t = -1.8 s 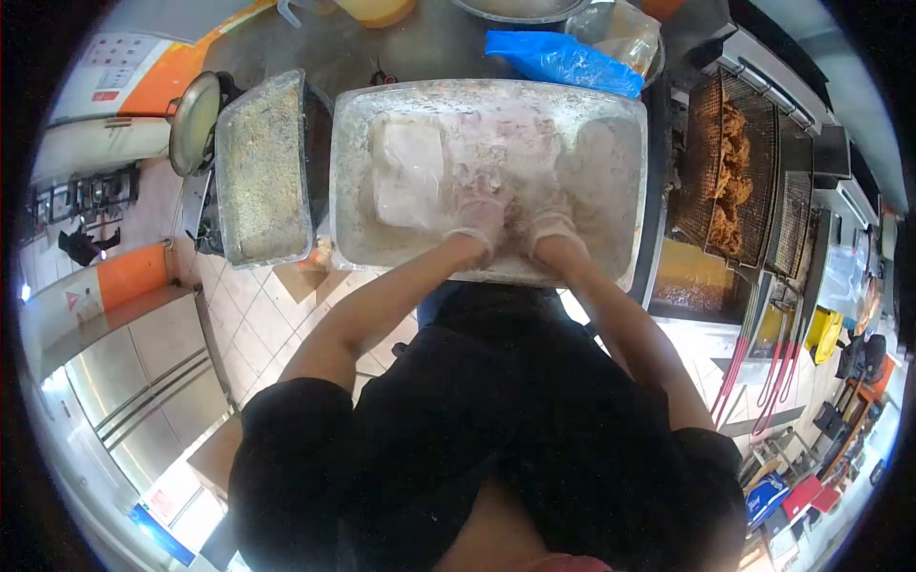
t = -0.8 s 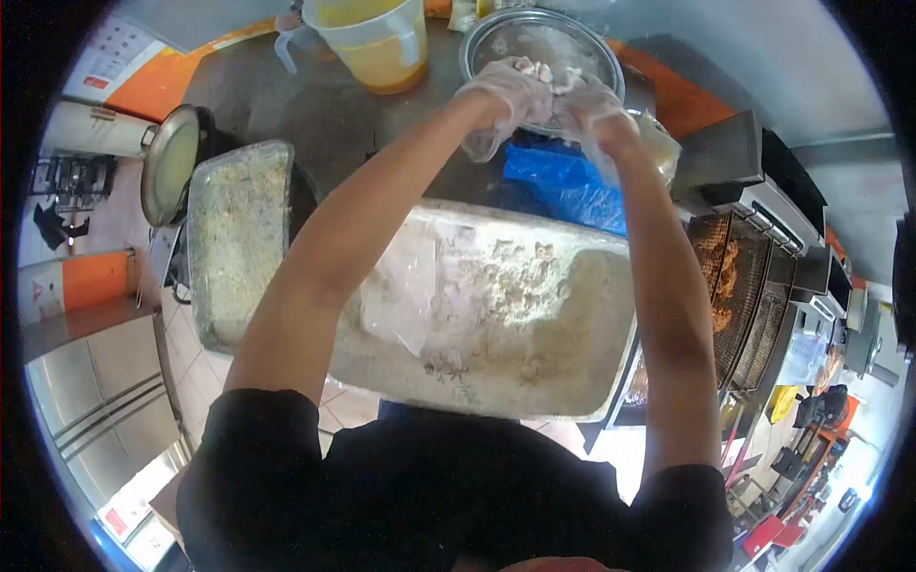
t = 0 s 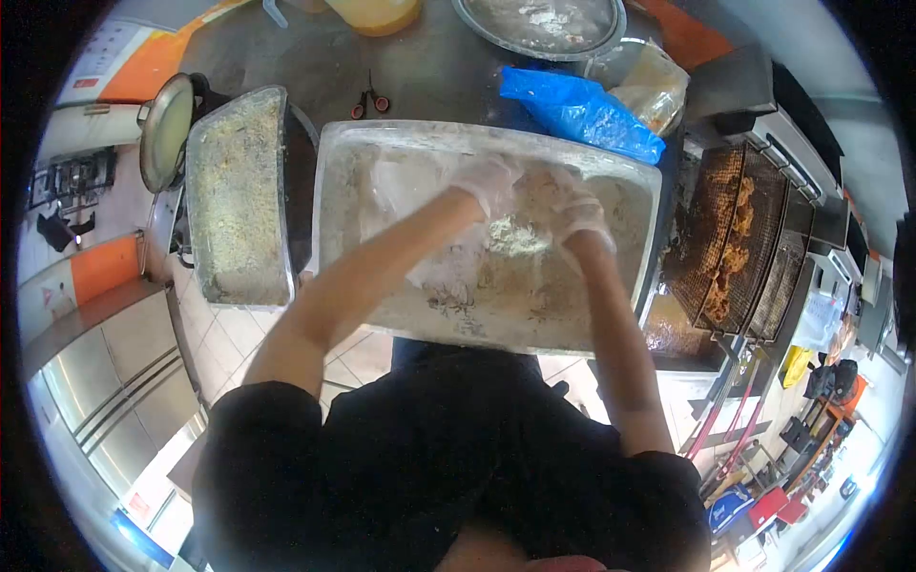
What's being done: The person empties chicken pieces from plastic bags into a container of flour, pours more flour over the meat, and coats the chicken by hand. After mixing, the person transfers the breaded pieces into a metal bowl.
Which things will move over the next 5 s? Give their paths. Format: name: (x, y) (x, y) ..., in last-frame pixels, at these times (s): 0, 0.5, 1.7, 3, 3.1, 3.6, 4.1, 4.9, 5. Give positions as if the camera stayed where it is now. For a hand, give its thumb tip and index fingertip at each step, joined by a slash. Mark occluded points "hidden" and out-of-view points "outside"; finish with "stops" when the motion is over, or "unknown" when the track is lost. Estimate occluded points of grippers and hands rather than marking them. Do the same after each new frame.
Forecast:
clear plastic flour bag: (408, 197) (408, 197) (408, 197) (387, 202) (393, 200) (399, 213) stops
left hand: (503, 202)/(515, 182) (524, 231)/(530, 212) (484, 232)/(469, 226) (437, 239)/(426, 227) (444, 240)/(433, 231) (462, 279)/(459, 276) (482, 260)/(476, 260) outside outside
right hand: (550, 225)/(552, 196) (553, 217)/(561, 204) (555, 207)/(558, 187) (540, 246)/(533, 229) (535, 258)/(534, 252) (520, 276)/(516, 266) (616, 121)/(586, 104) (614, 12)/(624, 3) (618, 11)/(623, 5)

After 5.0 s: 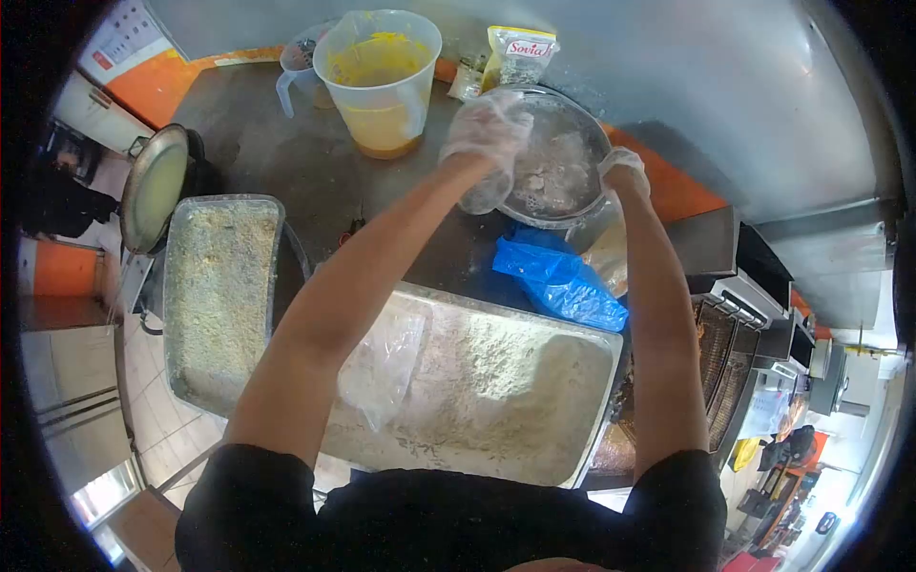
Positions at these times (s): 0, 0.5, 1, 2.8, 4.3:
flour-coated chicken pieces: (551, 172) (547, 156) (543, 143) (562, 176) (497, 391)
round metal strainer bowl: (544, 156) (552, 148) (559, 147) (573, 182) (610, 190)
left hand: (524, 125)/(518, 115) (343, 350)/(342, 336) (319, 420)/(312, 403) (340, 421)/(328, 407) (377, 375)/(352, 353)
right hand: (607, 171)/(612, 163) (607, 182)/(606, 174) (574, 213)/(593, 200) (568, 258)/(590, 246) (616, 273)/(632, 252)

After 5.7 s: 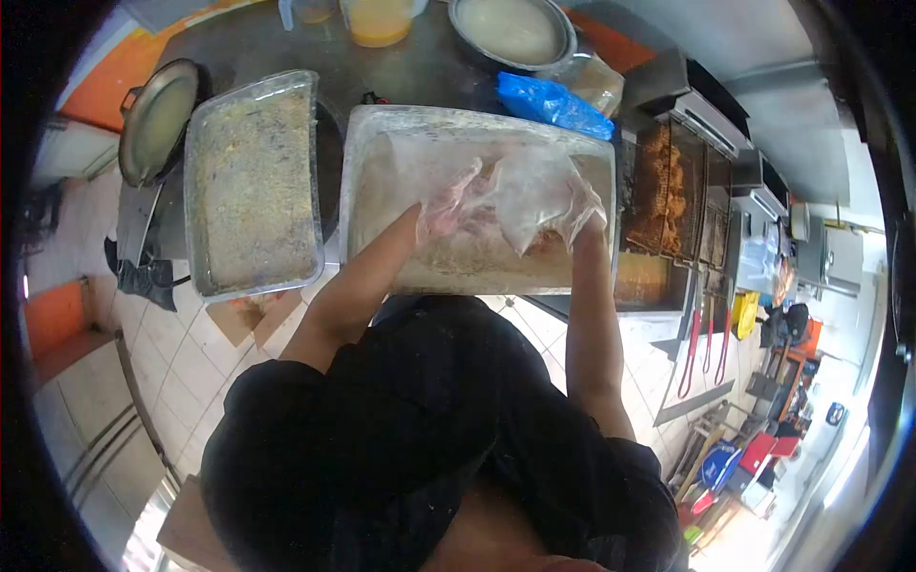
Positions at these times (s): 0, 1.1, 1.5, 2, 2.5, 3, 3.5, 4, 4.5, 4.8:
flour-coated chicken pieces: (518, 229) (518, 229) (518, 229) (518, 229) (523, 201) (525, 212) (500, 219) (508, 224) (516, 214) (501, 226)
clear plastic flour bag: (532, 193) (586, 193) (593, 196) (626, 106) (554, 44) stops
left hand: (482, 176)/(501, 184) (486, 175)/(493, 181) (462, 183)/(472, 192) (483, 183)/(481, 174) (508, 204)/(510, 195) (544, 173)/(518, 169) (498, 167)/(480, 150) (516, 191)/(493, 191) (506, 189)/(482, 185) (506, 149)/(492, 151)
right hand: (555, 184)/(555, 171) (631, 213)/(627, 199) (635, 211)/(633, 205) (655, 136)/(661, 114) (546, 196)/(556, 185) (529, 200)/(528, 192) (518, 185)/(527, 174) (540, 228)/(535, 215) (549, 189)/(554, 167) (510, 177)/(512, 164)

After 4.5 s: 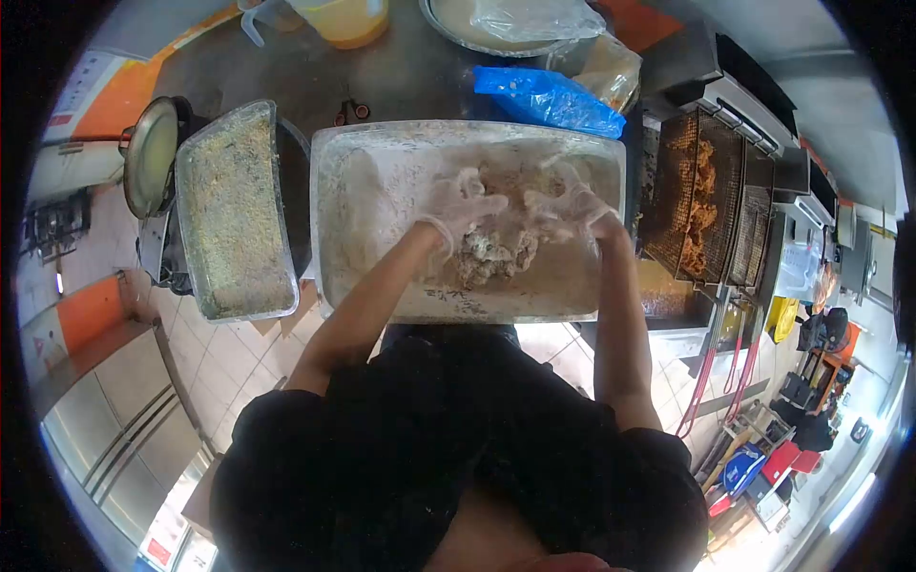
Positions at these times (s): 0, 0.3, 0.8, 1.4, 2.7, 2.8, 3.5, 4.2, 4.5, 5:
flour-coated chicken pieces: (501, 232) (493, 239) (498, 246) (506, 235) (482, 239) (484, 229) (485, 222) (496, 195) (488, 205) (509, 221)
left hand: (490, 202)/(469, 196) (497, 151)/(487, 150) (491, 211)/(477, 199) (494, 198)/(490, 171) (493, 197)/(464, 153) (479, 210)/(457, 159) (482, 239)/(480, 220) (473, 260)/(467, 256) (457, 195)/(444, 185) (506, 218)/(512, 216)
right hand: (536, 205)/(548, 173) (502, 184)/(507, 166) (536, 232)/(544, 221) (551, 211)/(559, 179) (546, 210)/(557, 170) (554, 225)/(554, 195) (533, 235)/(532, 211) (501, 252)/(496, 237) (540, 228)/(539, 215) (548, 223)/(541, 197)

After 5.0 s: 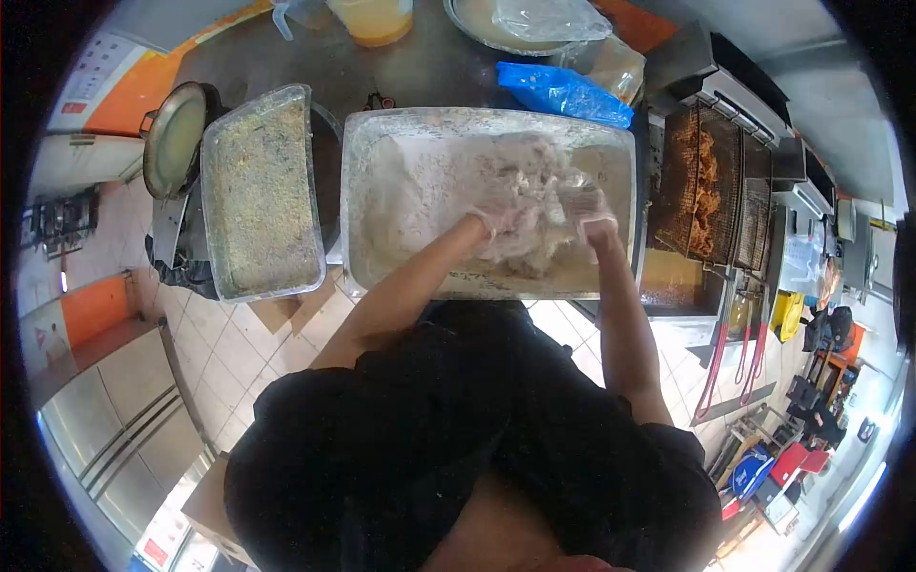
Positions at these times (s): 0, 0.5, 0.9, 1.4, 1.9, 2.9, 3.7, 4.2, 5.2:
flour-coated chicken pieces: (530, 204) (515, 224) (508, 234) (510, 229) (511, 221) (527, 205) (528, 199) (512, 223) (512, 219)
left hand: (528, 201)/(532, 200) (505, 154)/(493, 145) (492, 235)/(499, 216) (491, 227)/(494, 210) (487, 223)/(489, 201) (512, 203)/(486, 171) (507, 199)/(500, 186) (517, 139)/(499, 144) (487, 215)/(481, 208)
right hand: (566, 207)/(559, 182) (543, 162)/(563, 151) (532, 244)/(528, 232) (536, 227)/(536, 216) (565, 215)/(556, 172) (550, 209)/(553, 193) (560, 205)/(562, 204) (534, 165)/(546, 146) (533, 220)/(529, 205)

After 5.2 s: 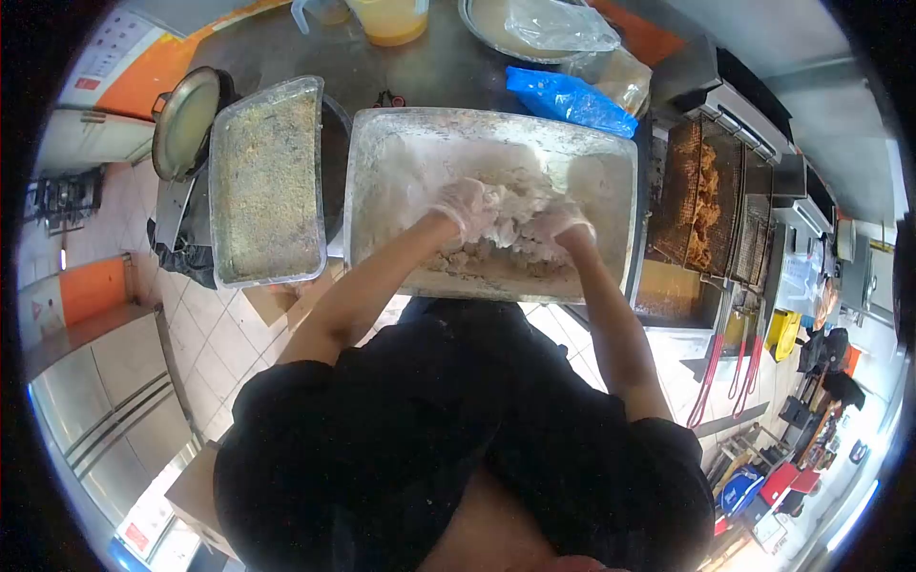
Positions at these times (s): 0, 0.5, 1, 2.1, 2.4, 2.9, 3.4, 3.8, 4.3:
flour-coated chicken pieces: (512, 222) (528, 221) (503, 231) (507, 193) (498, 185) (527, 194) (524, 193) (529, 197) (521, 191)
left hand: (488, 215)/(483, 209) (532, 182)/(520, 157) (482, 224)/(464, 218) (412, 243)/(411, 233) (409, 228)/(407, 219) (416, 209)/(412, 196) (440, 221)/(437, 203) (391, 171)/(380, 163) (471, 199)/(462, 171)
right hand: (533, 224)/(531, 209) (537, 193)/(552, 175) (555, 246)/(562, 223) (457, 243)/(449, 219) (505, 246)/(501, 230) (445, 180)/(443, 164) (488, 203)/(492, 195) (473, 207)/(486, 193) (525, 211)/(514, 200)

